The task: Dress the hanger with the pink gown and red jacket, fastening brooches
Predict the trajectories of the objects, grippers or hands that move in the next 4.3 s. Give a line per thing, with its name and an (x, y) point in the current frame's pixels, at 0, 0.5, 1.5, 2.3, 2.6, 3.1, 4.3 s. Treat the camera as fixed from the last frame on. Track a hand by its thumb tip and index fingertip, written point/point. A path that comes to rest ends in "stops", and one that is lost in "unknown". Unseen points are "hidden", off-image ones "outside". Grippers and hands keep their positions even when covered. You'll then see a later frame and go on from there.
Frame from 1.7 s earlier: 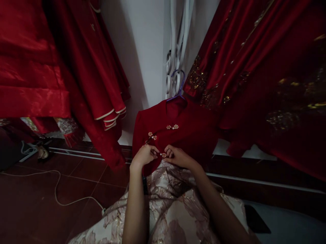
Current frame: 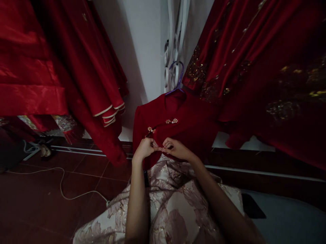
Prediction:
red jacket with flower clasps: (174, 128) (174, 128) (177, 128) (181, 133) (182, 130) (177, 110) (144, 154)
pink floral gown: (169, 203) (169, 203) (169, 203) (169, 203) (169, 203) (169, 203) (173, 180)
left hand: (161, 150)/(158, 149) (163, 151)/(158, 148) (164, 130)/(161, 128) (173, 122)/(177, 121) (155, 111)/(156, 103) (137, 108)/(138, 107) (149, 107)/(149, 108)
right hand: (163, 151)/(164, 147) (164, 152)/(165, 148) (178, 163)/(175, 159) (179, 118)/(178, 116) (174, 108)/(191, 106) (202, 110)/(204, 112) (217, 108)/(216, 108)

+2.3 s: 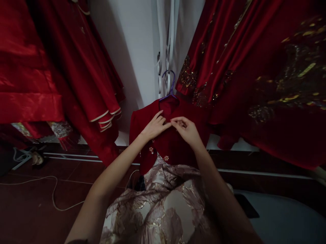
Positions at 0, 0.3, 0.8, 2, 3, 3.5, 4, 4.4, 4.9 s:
red jacket with flower clasps: (169, 137) (171, 133) (167, 116) (137, 158) stops
pink floral gown: (166, 207) (166, 207) (166, 207) (167, 182) (169, 191) (170, 193) (170, 192) (170, 188) (169, 187)
purple wire hanger: (170, 94) (170, 94) (170, 94) (170, 94) (170, 94) (170, 94) (173, 102) (175, 100) (176, 100)
left hand: (167, 126)/(170, 125) (149, 116)/(151, 108) (133, 113)/(134, 112) (144, 112)/(144, 113) (182, 141)/(177, 139) (181, 147)/(176, 145) (167, 130)/(168, 131) (132, 127)/(134, 130) (132, 129)/(134, 131)
right hand: (171, 122)/(171, 121) (167, 113)/(183, 111) (193, 114)/(196, 115) (206, 112)/(206, 112) (221, 127)/(221, 127) (225, 120)/(224, 119) (207, 111)/(210, 111) stops

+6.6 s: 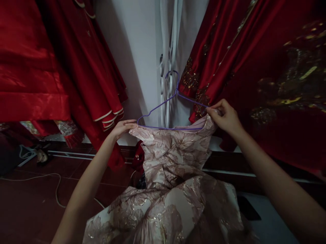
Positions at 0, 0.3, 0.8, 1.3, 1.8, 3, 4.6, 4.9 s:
red jacket with flower clasps: (139, 156) (139, 156) (139, 156) (139, 156) (136, 158) (150, 133) (151, 126) (156, 122)
pink floral gown: (170, 186) (169, 187) (169, 186) (169, 187) (170, 185) (171, 187) (165, 200) (165, 200)
purple wire hanger: (176, 102) (175, 101) (175, 102) (173, 102) (173, 101) (173, 100) (171, 96) (171, 96)
left hand: (135, 127)/(136, 121) (133, 127)/(133, 120) (134, 119)/(133, 112) (135, 111)/(139, 111) (136, 146)/(135, 146) (167, 99)/(163, 98) (156, 113)/(153, 114) (155, 114)/(154, 112)
right hand: (206, 111)/(212, 110) (207, 111)/(211, 110) (206, 110)/(211, 111) (198, 115)/(204, 115) (198, 114)/(203, 115) (201, 111)/(209, 118) (202, 114)/(202, 110) (223, 116)/(223, 114)

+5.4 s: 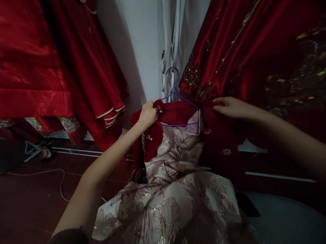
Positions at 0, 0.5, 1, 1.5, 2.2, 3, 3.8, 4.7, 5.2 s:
red jacket with flower clasps: (173, 117) (173, 127) stops
left hand: (159, 112)/(156, 111) (160, 110)/(158, 109) (169, 135)/(170, 130) (166, 132)/(164, 129) (166, 134)/(164, 129) (167, 133)/(167, 129) (167, 127)/(169, 123) (167, 134)/(167, 127) (161, 146)/(158, 143)
right hand: (211, 107)/(209, 108) (167, 125)/(166, 119) (177, 132)/(176, 125) (170, 132)/(170, 127) (172, 130)/(172, 125) (171, 131)/(170, 125) (171, 127)/(172, 119) (169, 124)/(173, 120) (171, 137)/(172, 140)

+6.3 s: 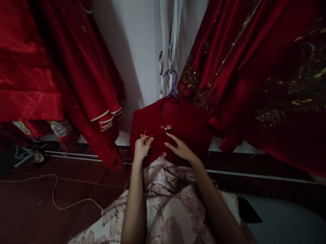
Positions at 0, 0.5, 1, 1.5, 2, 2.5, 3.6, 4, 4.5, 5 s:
left hand: (154, 139)/(153, 139) (156, 143)/(158, 140) (147, 141)/(143, 133) (148, 140)/(147, 135) (149, 138)/(148, 135) (147, 140)/(146, 136) (154, 161)/(155, 156) (158, 155)/(158, 152) (155, 155)/(154, 152) (155, 153)/(153, 153)
right hand: (166, 145)/(165, 134) (155, 149)/(161, 141) (160, 145)/(161, 138) (152, 137)/(154, 130) (153, 136)/(152, 130) (155, 137)/(153, 134) (167, 152)/(172, 150) (162, 150)/(165, 149) (157, 150)/(160, 150) (157, 151)/(160, 150)

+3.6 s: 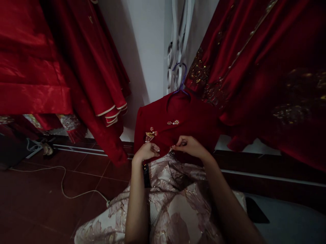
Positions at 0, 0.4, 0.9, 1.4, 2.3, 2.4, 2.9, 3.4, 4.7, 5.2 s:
left hand: (159, 157)/(161, 152) (164, 151)/(163, 148) (161, 152)/(159, 148) (161, 150)/(159, 149) (161, 150)/(159, 148) (160, 149)/(159, 148) (158, 151)/(157, 146) (156, 151)/(157, 148) (164, 152)/(159, 150) (154, 133)/(157, 133)
right hand: (174, 149)/(178, 147) (168, 146)/(172, 145) (163, 147)/(166, 147) (163, 147)/(166, 146) (162, 147)/(164, 146) (161, 147)/(163, 145) (161, 146)/(163, 143) (169, 139)/(170, 138) (164, 149)/(163, 147) (175, 154)/(172, 151)

